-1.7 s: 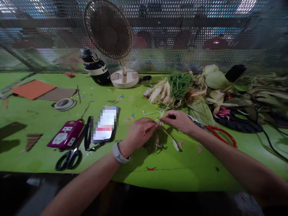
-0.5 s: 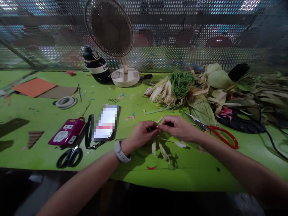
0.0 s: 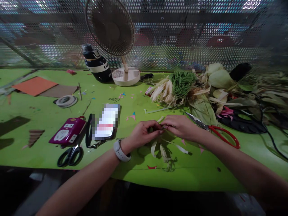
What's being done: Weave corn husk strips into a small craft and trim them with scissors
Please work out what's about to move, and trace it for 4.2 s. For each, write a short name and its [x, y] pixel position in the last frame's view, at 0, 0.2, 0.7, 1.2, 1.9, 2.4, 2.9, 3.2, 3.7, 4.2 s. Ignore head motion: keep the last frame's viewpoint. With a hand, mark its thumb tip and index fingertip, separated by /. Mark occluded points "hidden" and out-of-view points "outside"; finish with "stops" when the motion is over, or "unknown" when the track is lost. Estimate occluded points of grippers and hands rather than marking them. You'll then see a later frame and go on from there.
woven corn husk strip craft: [161, 136] [161, 133] [162, 133] [162, 135] [163, 136] [161, 131] [159, 126] [159, 126] [157, 125] [155, 127]
left hand: [163, 132]/[161, 132] [161, 128]/[158, 128] [158, 128]/[158, 122] [159, 130]/[160, 126] [158, 132]/[158, 129] [157, 126]/[158, 122] [155, 127]/[162, 124] [156, 126]/[159, 125] [156, 124]/[157, 124] [156, 120]/[151, 125]
right hand: [164, 127]/[159, 128] [165, 123]/[162, 125] [165, 128]/[164, 128] [164, 132]/[159, 124] [162, 132]/[162, 127] [162, 129]/[162, 124] [161, 123]/[156, 118] [160, 125]/[156, 124] [166, 123]/[161, 122] [167, 122]/[169, 123]

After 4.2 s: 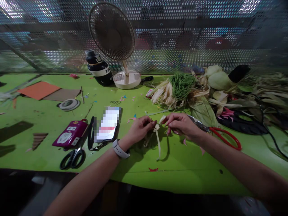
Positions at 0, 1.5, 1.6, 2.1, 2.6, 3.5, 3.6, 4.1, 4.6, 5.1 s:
woven corn husk strip craft: [156, 129] [160, 127] [160, 127] [160, 128] [162, 125] [159, 128] [161, 126] [161, 124] [162, 123] [160, 122]
left hand: [157, 122]/[152, 127] [163, 129]/[162, 125] [164, 128]/[165, 125] [160, 128]/[161, 131] [164, 131]/[162, 125] [165, 131]/[161, 130] [162, 128]/[160, 123] [162, 127]/[162, 120] [162, 128]/[161, 118] [161, 125]/[158, 117]
right hand: [168, 124]/[169, 125] [164, 119]/[167, 121] [162, 120]/[166, 122] [160, 121]/[165, 125] [166, 110]/[169, 117] [161, 121]/[163, 123] [162, 119]/[165, 121] [163, 116]/[167, 120] [164, 115]/[167, 119] [163, 118]/[163, 118]

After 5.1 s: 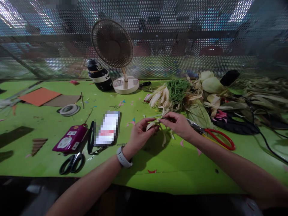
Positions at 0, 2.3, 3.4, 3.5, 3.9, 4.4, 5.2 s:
woven corn husk strip craft: [158, 125] [148, 124] stops
scissors with red and yellow handles: [206, 132] hidden [179, 126] [179, 126] [178, 126] [179, 126] [182, 124]
left hand: [159, 128]/[156, 120] [150, 117]/[151, 119] [150, 118]/[150, 119] [150, 119]/[151, 120] stops

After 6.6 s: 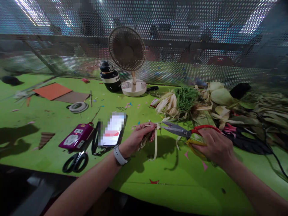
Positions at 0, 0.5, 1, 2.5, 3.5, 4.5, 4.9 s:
woven corn husk strip craft: [154, 131] [155, 131] [156, 132] [157, 125] [164, 140] [167, 140] [167, 139]
scissors with red and yellow handles: [190, 135] [190, 135] [189, 136] [186, 139] [174, 127] [179, 128] [179, 127]
left hand: [157, 126]/[157, 128] [158, 127]/[158, 128] [159, 127]/[158, 129] [157, 126]/[158, 121] [167, 144]/[165, 144] [163, 141]/[162, 141] [164, 141]/[166, 140]
right hand: [190, 141]/[197, 133] [189, 142]/[196, 134] [189, 142]/[195, 135] [186, 146]/[188, 136] [166, 136]/[172, 126] [170, 136]/[175, 126] [169, 134]/[175, 124]

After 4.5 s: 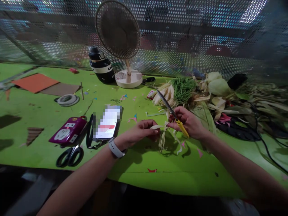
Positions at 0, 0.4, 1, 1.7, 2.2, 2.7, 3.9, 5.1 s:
woven corn husk strip craft: [164, 131] [164, 131] [163, 128] [160, 124] [159, 123] [158, 123] [152, 120] [161, 122]
scissors with red and yellow handles: [176, 119] [176, 119] [178, 118] [188, 121] [190, 142] hidden [200, 134] [204, 138]
left hand: [160, 133]/[159, 133] [161, 132]/[163, 131] [159, 127]/[160, 128] [159, 126]/[162, 123] [159, 126]/[161, 124] [159, 127]/[161, 125] [158, 121]/[159, 122] [157, 123]/[156, 126]
right hand: [168, 127]/[172, 117] [166, 125]/[172, 115] [168, 123]/[174, 113] [187, 128]/[188, 129] [192, 140]/[197, 158] unknown

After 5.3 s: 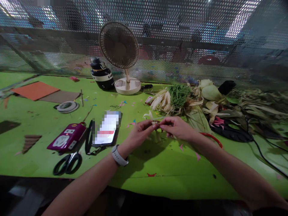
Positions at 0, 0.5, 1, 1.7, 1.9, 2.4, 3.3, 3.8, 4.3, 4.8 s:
woven corn husk strip craft: [156, 125] [154, 126] [153, 126] [145, 120] [149, 122] [150, 126] [152, 125] [158, 129] stops
scissors with red and yellow handles: [200, 137] [197, 136] [190, 135] [176, 134] [174, 134] [174, 135] [173, 127] stops
left hand: [157, 125]/[157, 124] [156, 121]/[158, 122] [155, 122]/[155, 126] [147, 116]/[148, 119] [151, 119]/[152, 122] [153, 121]/[154, 125] [154, 123]/[152, 122] [157, 127]/[154, 126] [158, 128]/[158, 126] [158, 128]/[157, 128]
right hand: [160, 126]/[159, 127] [203, 143]/[202, 138] unknown

